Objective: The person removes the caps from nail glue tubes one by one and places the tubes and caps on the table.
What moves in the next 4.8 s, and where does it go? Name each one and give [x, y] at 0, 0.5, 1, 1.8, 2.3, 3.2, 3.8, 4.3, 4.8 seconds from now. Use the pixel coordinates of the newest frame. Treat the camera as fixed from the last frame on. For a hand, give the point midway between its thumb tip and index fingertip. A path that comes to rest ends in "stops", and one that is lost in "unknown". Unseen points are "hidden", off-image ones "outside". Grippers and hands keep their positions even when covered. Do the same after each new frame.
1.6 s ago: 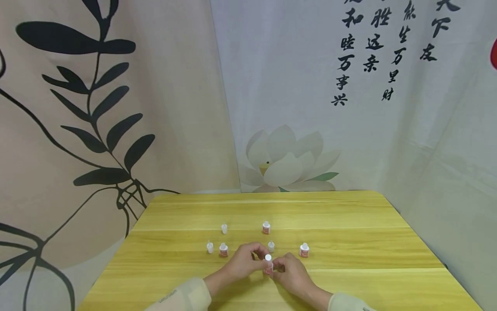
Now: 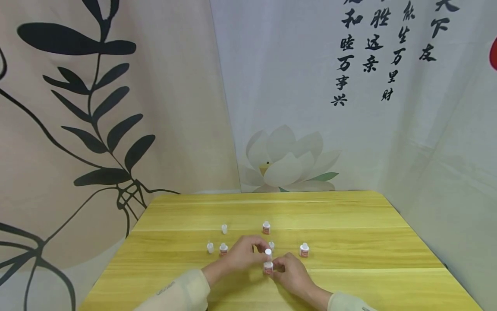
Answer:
white nail glue cap with brush: [268, 253] [263, 250] [260, 251] [255, 253] stops
left hand: [266, 255] [261, 252] [257, 252] [251, 255] stops

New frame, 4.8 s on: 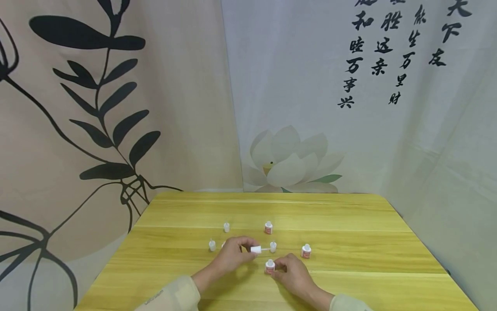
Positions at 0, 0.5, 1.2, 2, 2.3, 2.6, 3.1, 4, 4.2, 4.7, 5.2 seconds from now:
left hand: [254, 250] [255, 249] [254, 245] [254, 248] [254, 246] [253, 248] [253, 247] [253, 248] [253, 248] [252, 252] [251, 260]

